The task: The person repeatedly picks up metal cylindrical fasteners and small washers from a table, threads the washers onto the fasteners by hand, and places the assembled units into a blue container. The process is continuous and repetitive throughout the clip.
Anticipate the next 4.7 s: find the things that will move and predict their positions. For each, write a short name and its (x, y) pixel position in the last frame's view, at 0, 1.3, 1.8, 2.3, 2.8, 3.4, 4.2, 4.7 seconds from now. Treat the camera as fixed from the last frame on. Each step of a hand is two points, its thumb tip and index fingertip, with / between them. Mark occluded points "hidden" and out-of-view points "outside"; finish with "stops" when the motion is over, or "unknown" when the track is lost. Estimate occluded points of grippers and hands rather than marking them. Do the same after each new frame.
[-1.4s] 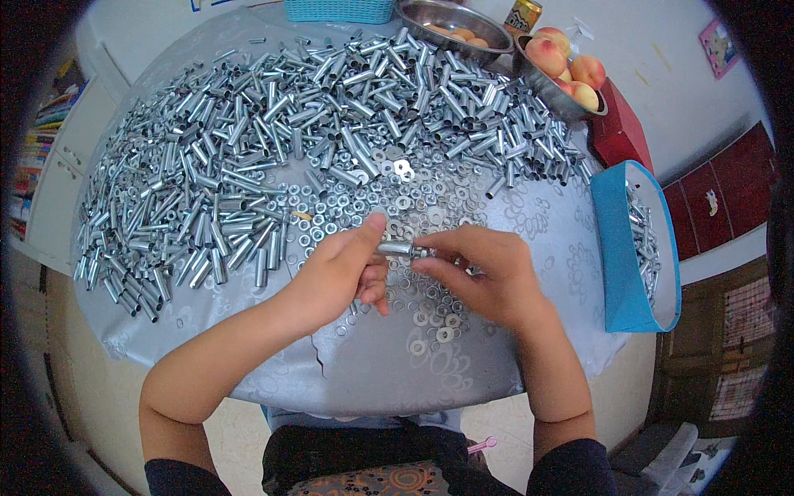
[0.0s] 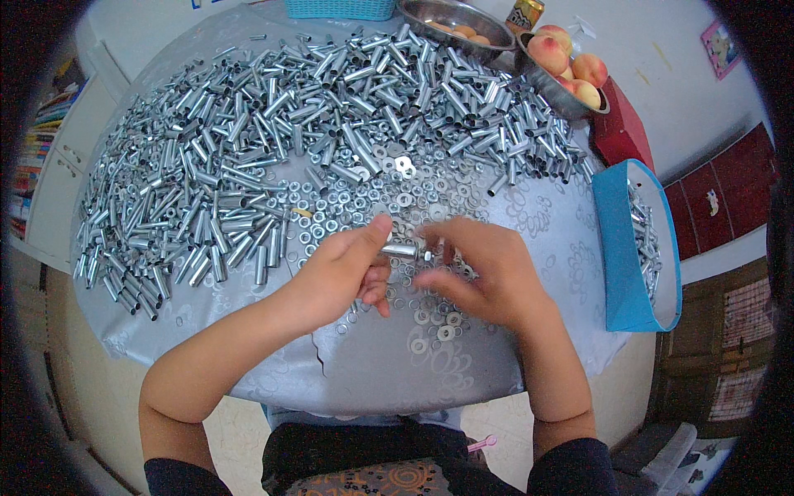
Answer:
sleeve anchor bolt with nut: (402, 250) (399, 249) (400, 249) (398, 250) (402, 257) (395, 279) hidden hidden
threaded steel bolt: hidden hidden (354, 306) (354, 306) (354, 306) (354, 306) (354, 306) (375, 289)
left hand: (385, 215)/(376, 268) (382, 214)/(375, 266) (385, 213)/(373, 268) (384, 214)/(373, 266) (389, 221)/(378, 275) (387, 295)/(355, 270) (341, 200)/(334, 197) (287, 152)/(280, 159)
right hand: (423, 273)/(428, 241) (423, 268)/(426, 241) (420, 270)/(425, 251) (419, 272)/(428, 250) (417, 265)/(421, 252) (410, 249)/(451, 301) (535, 168)/(523, 179) (391, 310)/(355, 295)

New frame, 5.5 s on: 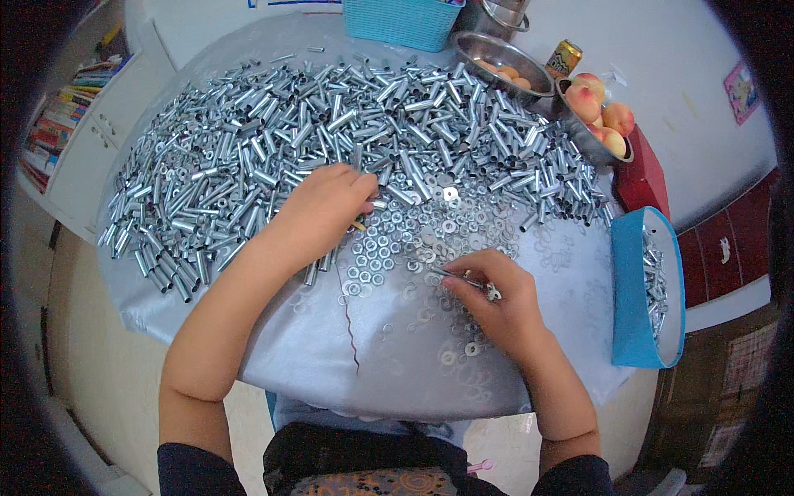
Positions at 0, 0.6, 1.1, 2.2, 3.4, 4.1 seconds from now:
threaded steel bolt: (457, 278) (468, 268) (465, 272) (448, 272) (446, 250) (453, 251)
steel sleeve tube: hidden (440, 272) (448, 273) (439, 263) (434, 241) (439, 244)
left hand: (366, 207)/(367, 197) (441, 291)/(441, 268) (446, 300)/(448, 275) (429, 245)/(428, 239) (420, 220)/(416, 222) (421, 228)/(420, 231)
right hand: (451, 287)/(454, 268) (482, 263)/(485, 244) (476, 272)/(468, 250) (471, 276)/(464, 261) (462, 274)/(461, 255) (474, 266)/(478, 241)

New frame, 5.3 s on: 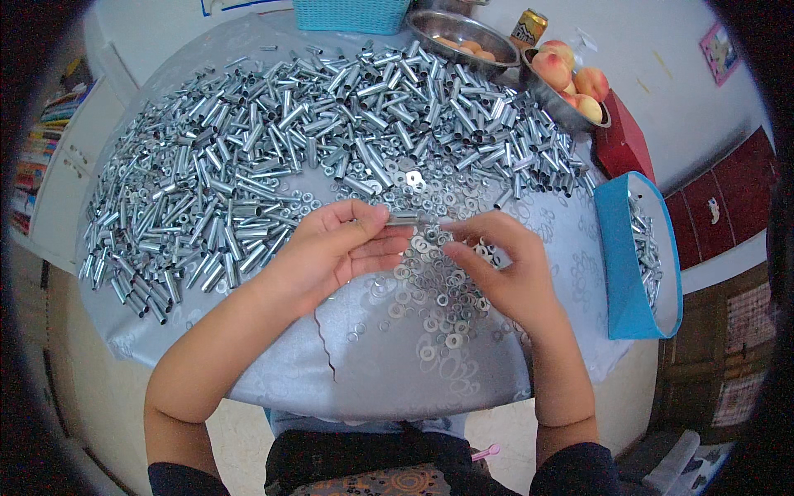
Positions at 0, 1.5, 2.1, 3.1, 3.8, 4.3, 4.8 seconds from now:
threaded steel bolt: (416, 219) (437, 260) (425, 238) (429, 239) (420, 233) stops
steel sleeve tube: (402, 218) (426, 256) (416, 237) (420, 239) (408, 232) stops
flat steel washer: (443, 236) hidden (434, 238) (439, 241) (423, 234) stops
left hand: (380, 213)/(389, 219) (402, 244)/(402, 247) (392, 229)/(393, 236) (393, 232)/(400, 239) (387, 224)/(394, 233) stops

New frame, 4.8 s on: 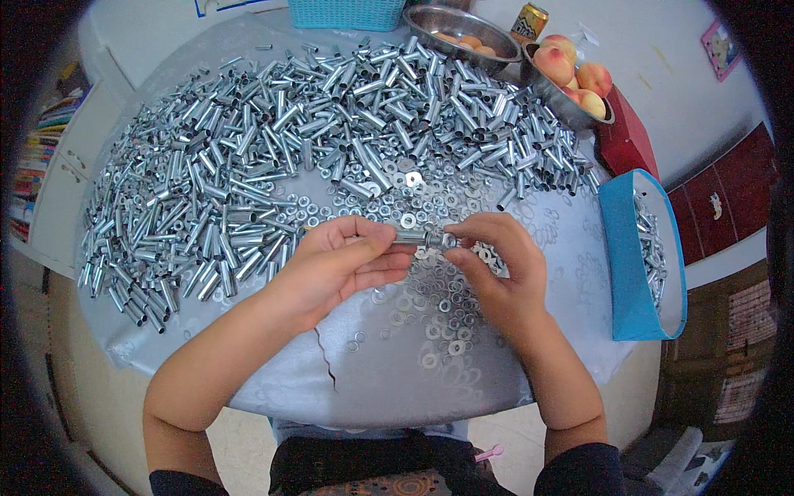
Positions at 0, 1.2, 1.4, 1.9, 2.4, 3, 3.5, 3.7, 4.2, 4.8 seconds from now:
threaded steel bolt: (419, 237) (426, 249) (428, 253) (427, 252) (425, 255) (426, 252) (425, 252) (425, 253) (427, 255) (430, 259)
steel sleeve tube: (409, 236) (418, 247) (422, 251) (420, 249) (418, 253) (421, 250) (418, 249) (419, 251) (421, 253) (425, 257)
steel hex nut: (448, 241) (445, 252) (445, 256) (447, 257) (444, 256) (441, 255) (444, 255) (442, 257) (446, 260) (448, 264)
left hand: (384, 231)/(392, 238) (395, 241)/(393, 242) (396, 243)/(392, 244) (393, 242)/(389, 244) (397, 251)/(391, 244) (395, 248)/(387, 242) (393, 244)/(386, 242) (392, 243)/(387, 243) (394, 245)/(390, 244) (396, 249)/(392, 247)
right hand: (448, 257)/(454, 229) (446, 265)/(451, 251) (448, 262)/(451, 268) (438, 269)/(447, 264) (441, 265)/(445, 277) (439, 266)/(444, 260) (435, 277)/(441, 243) (436, 276)/(446, 242) (434, 273)/(441, 241) (438, 275)/(442, 254)

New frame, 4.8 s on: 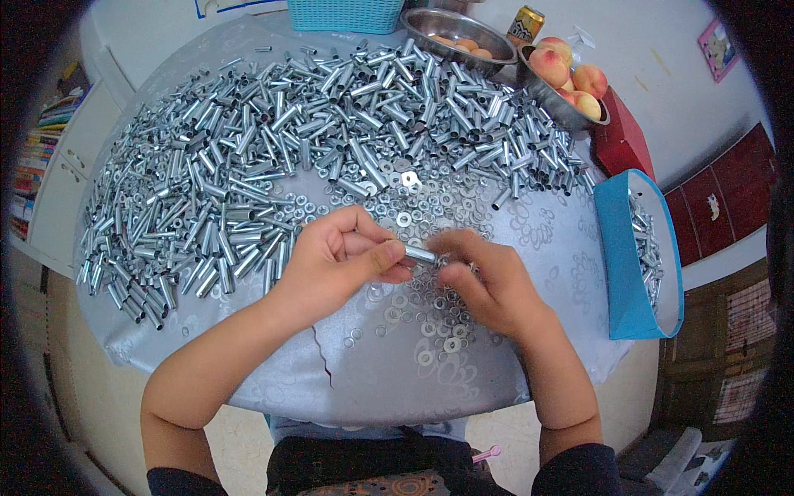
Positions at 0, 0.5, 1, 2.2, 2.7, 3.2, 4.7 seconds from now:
threaded steel bolt: (424, 257) (424, 258) (422, 251) (418, 253) (413, 260) (509, 175) hidden
steel sleeve tube: (419, 254) (419, 255) (417, 250) (414, 252) (409, 259) (504, 169) hidden
left hand: (390, 246)/(387, 245) (391, 247)/(386, 244) (391, 250)/(385, 240) (392, 253)/(388, 238) (391, 269)/(381, 254) (403, 317)/(402, 292) (310, 184)/(333, 164)
right hand: (432, 272)/(436, 252) (433, 273)/(435, 262) (435, 263)/(442, 264) (439, 271)/(438, 289) (436, 248)/(435, 285) (543, 180)/(524, 216) (409, 247)/(403, 219)

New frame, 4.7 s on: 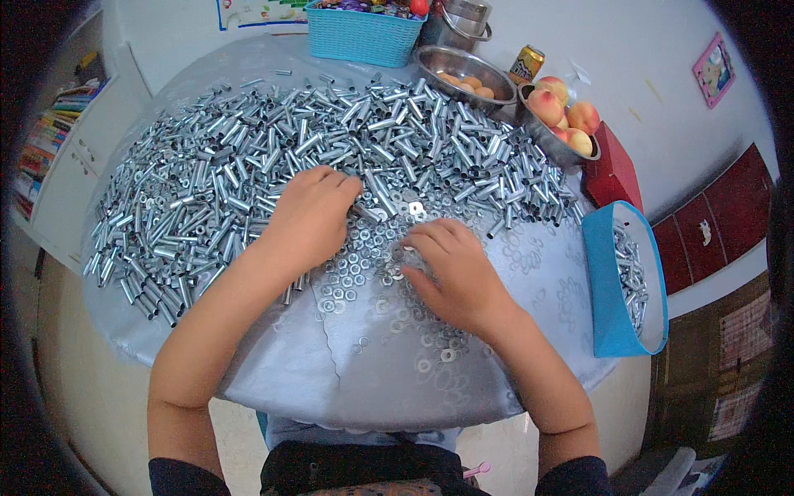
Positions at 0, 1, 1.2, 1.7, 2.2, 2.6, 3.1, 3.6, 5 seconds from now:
steel sleeve tube: hidden hidden (391, 256) (418, 253) (448, 243) (451, 248) (431, 271) (416, 236) (419, 251)
threaded steel bolt: hidden hidden (311, 236) (385, 231) (414, 245) (412, 236) (442, 271) (426, 235) (431, 251)
left hand: (332, 207)/(354, 190) (318, 240)/(324, 226) (315, 256)/(321, 242) (376, 211)/(377, 199) (389, 234)/(387, 217) (388, 237)/(380, 222) (407, 277)/(403, 264) (394, 242)/(393, 236) (398, 255)/(394, 246)
right hand: (416, 268)/(413, 243) (390, 258)/(384, 246) (405, 280)/(402, 271) (416, 278)/(420, 260) (443, 252)/(440, 235) (438, 257)/(433, 242) (420, 284)/(423, 257) (420, 285)/(421, 262) (442, 262)/(442, 240)

